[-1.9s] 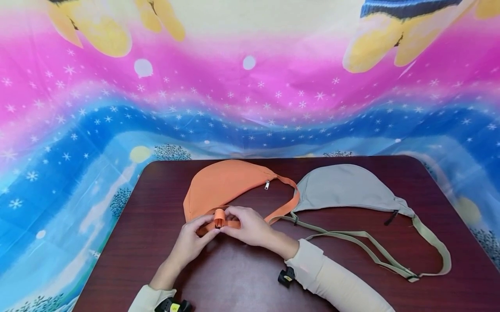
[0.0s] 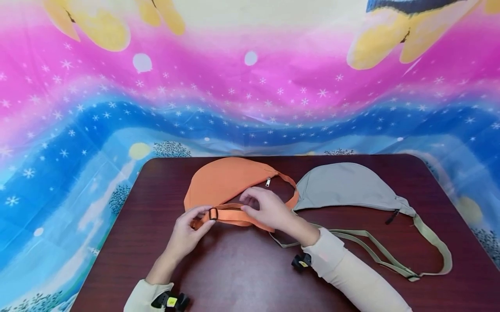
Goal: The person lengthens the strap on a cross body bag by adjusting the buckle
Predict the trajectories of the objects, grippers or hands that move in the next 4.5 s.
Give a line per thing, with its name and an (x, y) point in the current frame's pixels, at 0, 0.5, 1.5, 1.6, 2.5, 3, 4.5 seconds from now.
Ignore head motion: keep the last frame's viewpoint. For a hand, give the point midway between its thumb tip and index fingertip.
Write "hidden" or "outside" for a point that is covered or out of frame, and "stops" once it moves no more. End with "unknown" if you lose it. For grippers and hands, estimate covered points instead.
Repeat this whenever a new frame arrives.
left hand: (215, 217) (214, 217) (215, 221) (215, 222) (209, 223) (212, 222) (171, 236)
right hand: (243, 206) (219, 216) (216, 221) (216, 221) (218, 216) (216, 215) (262, 194)

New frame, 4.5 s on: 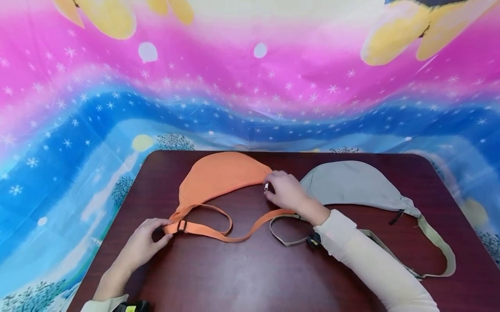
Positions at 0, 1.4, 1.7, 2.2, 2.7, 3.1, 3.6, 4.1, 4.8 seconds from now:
left hand: (174, 230) (177, 204) (181, 201) (172, 188) (176, 191) (172, 187) (172, 185) (196, 176) (305, 202)
right hand: (266, 190) (251, 269) (251, 274) (274, 304) (239, 273) (227, 274) (218, 272) (258, 241) (348, 233)

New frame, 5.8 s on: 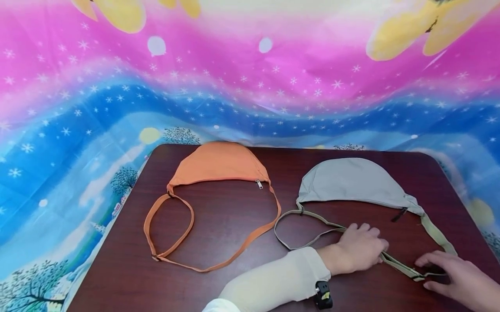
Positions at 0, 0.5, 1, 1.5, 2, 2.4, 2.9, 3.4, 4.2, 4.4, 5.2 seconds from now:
left hand: (387, 259) (379, 247) (394, 222) (391, 214) (388, 207) (390, 210) (387, 209) (385, 209) (386, 212) (385, 213) (385, 208)
right hand: (423, 280) (426, 262) (410, 224) (399, 211) (399, 206) (398, 208) (402, 206) (410, 204) (404, 207) (407, 205) (403, 205)

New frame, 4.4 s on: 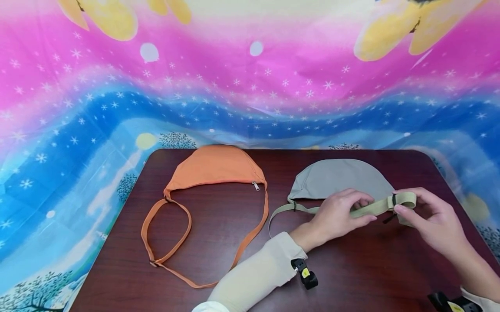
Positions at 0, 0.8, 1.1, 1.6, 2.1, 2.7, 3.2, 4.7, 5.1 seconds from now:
right hand: (401, 202) (397, 202) (400, 200) (395, 203) (401, 200) (392, 204) (399, 200) (391, 203) (383, 204)

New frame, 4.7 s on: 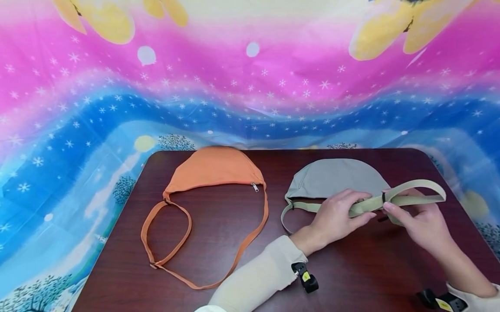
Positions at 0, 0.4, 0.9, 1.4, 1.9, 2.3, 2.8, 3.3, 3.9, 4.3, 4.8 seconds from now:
right hand: (389, 201) (381, 202) (381, 203) (383, 204) (392, 197) (393, 194) (385, 210) (406, 207) (399, 211) (382, 212) (384, 214)

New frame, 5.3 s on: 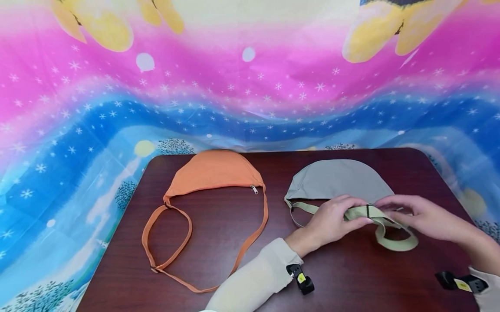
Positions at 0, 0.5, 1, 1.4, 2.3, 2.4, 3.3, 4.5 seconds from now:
left hand: (373, 214) (371, 212) (362, 207) (335, 191) (320, 186) (319, 185) (342, 196) (346, 203)
right hand: (384, 210) (373, 220) (395, 218) (419, 221) unknown

